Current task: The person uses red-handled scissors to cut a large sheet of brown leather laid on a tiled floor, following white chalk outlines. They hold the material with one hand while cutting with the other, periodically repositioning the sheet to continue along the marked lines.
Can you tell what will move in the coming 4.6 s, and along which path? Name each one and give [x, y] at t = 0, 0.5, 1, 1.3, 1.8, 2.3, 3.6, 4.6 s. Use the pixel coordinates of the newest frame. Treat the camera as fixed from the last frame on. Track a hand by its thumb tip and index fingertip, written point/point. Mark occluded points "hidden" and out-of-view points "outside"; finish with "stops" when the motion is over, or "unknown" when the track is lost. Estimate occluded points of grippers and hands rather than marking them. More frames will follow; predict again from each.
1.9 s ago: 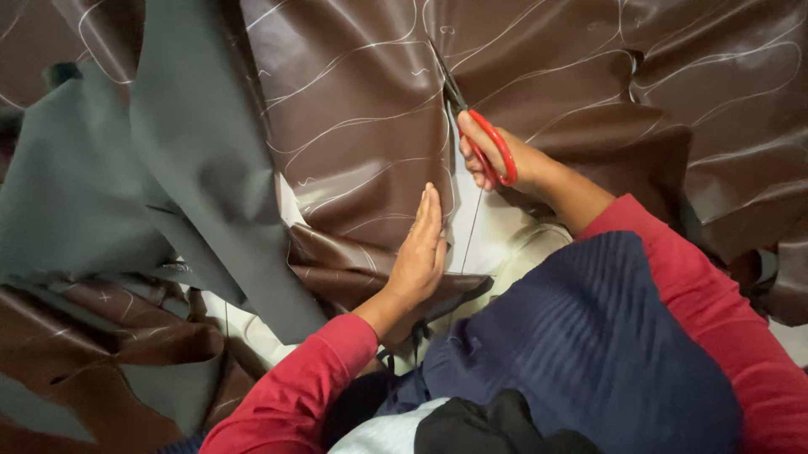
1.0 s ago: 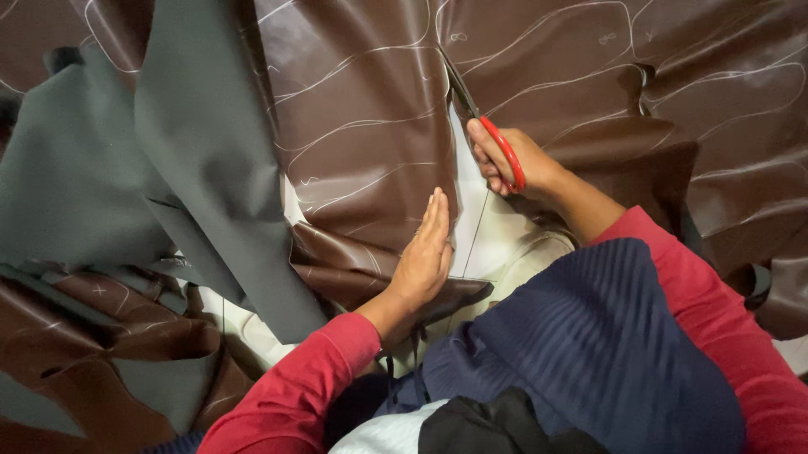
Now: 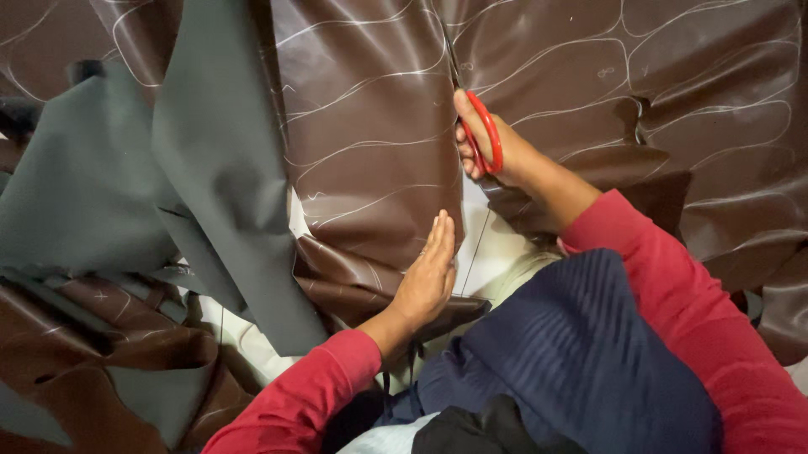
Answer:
red-handled scissors: [466, 93] [470, 88] [480, 84] [480, 79] [460, 47] [456, 45] [432, 33] [450, 40]
large chalk-marked brown leather sheet: [424, 135] [423, 135] [422, 136] [421, 135] [416, 134] [387, 84] [356, 43] [352, 34]
left hand: [448, 265]/[446, 217] [445, 265]/[445, 218] [446, 265]/[446, 218] [446, 263]/[445, 217] [428, 266]/[437, 219] [377, 91]/[361, 47] [412, 46]/[410, 34] [390, 37]/[392, 26]
right hand: [460, 93]/[462, 139] [465, 87]/[471, 132] [473, 88]/[489, 130] [470, 84]/[491, 124] [448, 48]/[471, 95] [433, 40]/[459, 92] [437, 7]/[394, 68] [440, 34]/[453, 89]

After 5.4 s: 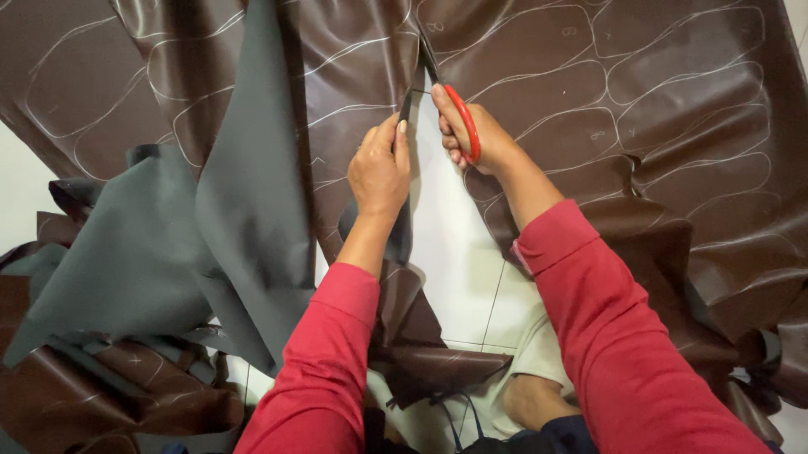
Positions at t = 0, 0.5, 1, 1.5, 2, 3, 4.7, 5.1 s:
red-handled scissors: [446, 87] [427, 62] [429, 50] [430, 30] [434, 24] [671, 261] [656, 176] [658, 182]
large chalk-marked brown leather sheet: [366, 111] [361, 109] [354, 109] [351, 105] [348, 105] [497, 112] [487, 111] [507, 65]
left hand: [403, 119]/[403, 109] [394, 121]/[394, 108] [379, 126]/[379, 114] [373, 129]/[373, 117] [367, 127]/[367, 114] [480, 160]/[454, 110] [427, 223]/[447, 215] [337, 179]/[283, 132]
right hand: [430, 77]/[446, 128] [412, 31]/[418, 98] [412, 26]/[423, 91] [415, 4]/[430, 73] [407, 6]/[440, 68] [649, 260]/[661, 270] [634, 184]/[666, 178] [639, 190]/[672, 164]

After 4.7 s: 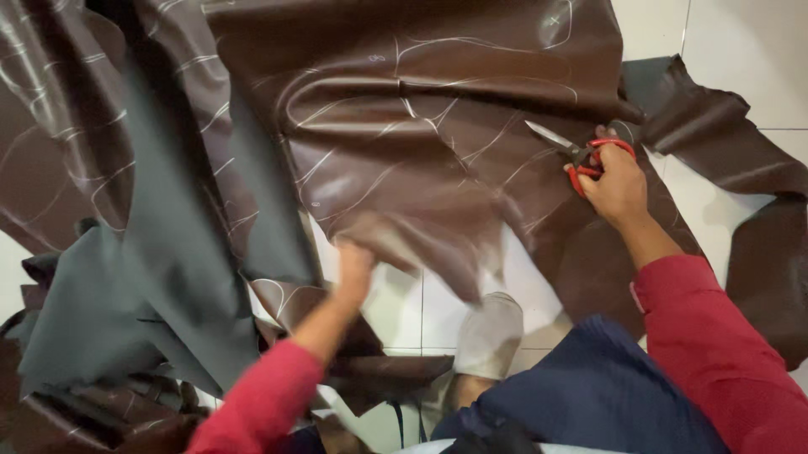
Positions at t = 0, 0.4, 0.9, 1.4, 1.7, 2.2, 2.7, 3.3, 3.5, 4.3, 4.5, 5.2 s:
red-handled scissors: [583, 154] [586, 159] [634, 265] [620, 264] [531, 260] [530, 273] [497, 237] [495, 239] [495, 239] [490, 210] [498, 211] [485, 188]
large chalk-marked brown leather sheet: [391, 126] [383, 84] [387, 123] [406, 153] [412, 153] [414, 162] [415, 164] [416, 163] [417, 162] [413, 161] stops
left hand: [353, 241]/[373, 230] [251, 218]/[181, 191] [385, 293]/[388, 258] [472, 276]/[454, 260] [495, 235]/[480, 222] [461, 254]/[452, 259] [471, 260]/[459, 265] [466, 261]/[456, 267] [463, 260]/[452, 268] [470, 267]/[457, 274] [453, 265]/[442, 274] [455, 271]/[444, 280]
right hand: [564, 166]/[594, 154] [568, 172]/[597, 139] [616, 270]/[646, 243] [601, 257]/[624, 258] [524, 276]/[529, 275] [525, 278]/[515, 292] [493, 241]/[496, 269] [491, 241]/[490, 271] [492, 241]/[494, 272] [487, 214]/[491, 246] [493, 215]/[503, 247] [478, 192]/[486, 224]

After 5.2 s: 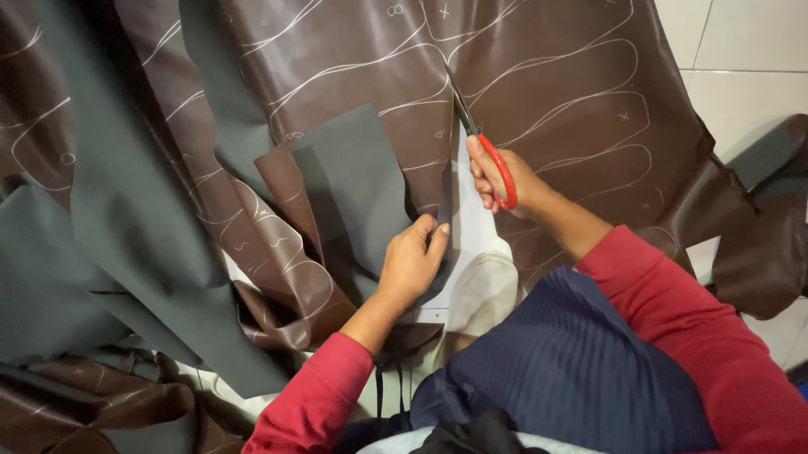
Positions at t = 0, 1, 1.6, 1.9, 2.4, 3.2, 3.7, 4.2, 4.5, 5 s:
red-handled scissors: [480, 136] [464, 119] [488, 109] [485, 88] [469, 77] [440, 73] [449, 72] [450, 70] [460, 68] [466, 65]
large chalk-marked brown leather sheet: [394, 102] [390, 101] [389, 101] [389, 99] [386, 100] [381, 99] [383, 99] [353, 89] [378, 87] [387, 91]
left hand: [445, 227]/[433, 237] [423, 226]/[411, 240] [387, 220]/[382, 236] [391, 223]/[382, 238] [388, 231]/[379, 246] [387, 234]/[376, 249] [369, 229]/[364, 244] [429, 87]/[384, 47] [456, 110]/[427, 97] [459, 177]/[457, 132]
right hand: [473, 140]/[478, 176] [462, 116]/[461, 159] [481, 114]/[498, 148] [479, 91]/[500, 126] [463, 81]/[487, 116] [436, 67]/[437, 117] [442, 71]/[454, 118] [444, 68]/[456, 113] [455, 69]/[467, 111] [462, 67]/[473, 108]

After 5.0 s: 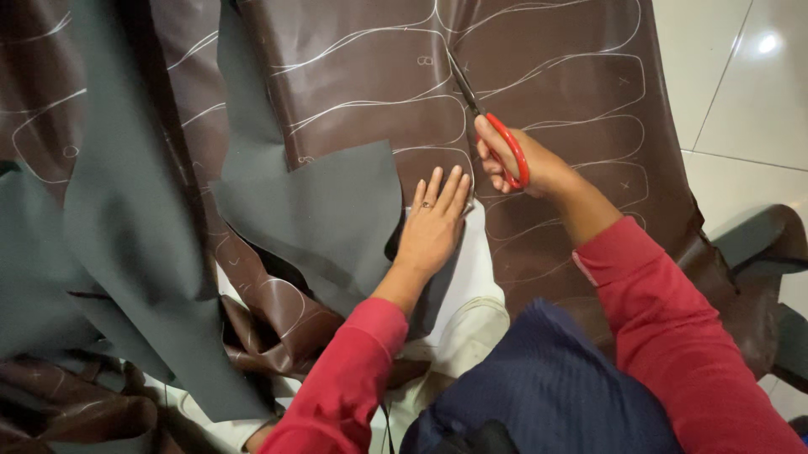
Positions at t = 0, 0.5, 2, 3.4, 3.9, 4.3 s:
red-handled scissors: [485, 116] [473, 87] [454, 62] [462, 39] [464, 13] [478, 3]
large chalk-marked brown leather sheet: [404, 126] [406, 123] [395, 108] stops
left hand: [462, 218]/[466, 175] [451, 230]/[448, 186] [451, 235]/[445, 190] stops
right hand: [481, 117]/[485, 155] [475, 81]/[467, 131] [450, 51]/[441, 103] [453, 28]/[455, 86] outside/[466, 60] [464, 5]/[497, 56]

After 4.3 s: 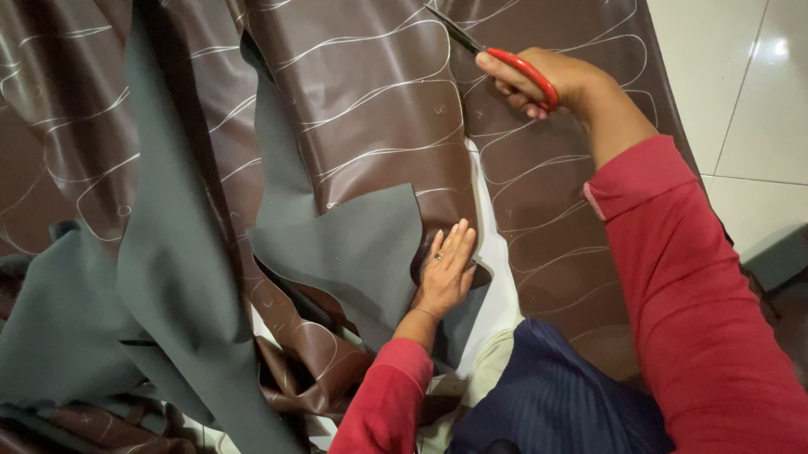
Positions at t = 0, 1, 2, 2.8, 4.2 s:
red-handled scissors: [490, 52] [452, 53] [461, 42] outside [795, 229]
large chalk-marked brown leather sheet: [412, 146] [397, 143] [407, 139] [407, 137] [516, 137]
left hand: [474, 265]/[471, 226] [475, 267]/[471, 226] [477, 267]/[475, 228] [478, 267]/[478, 230] [311, 200]/[307, 164]
right hand: [477, 55]/[511, 97] [443, 12]/[417, 69] [443, 19]/[456, 81] outside/[470, 36] [753, 221]/[772, 239]

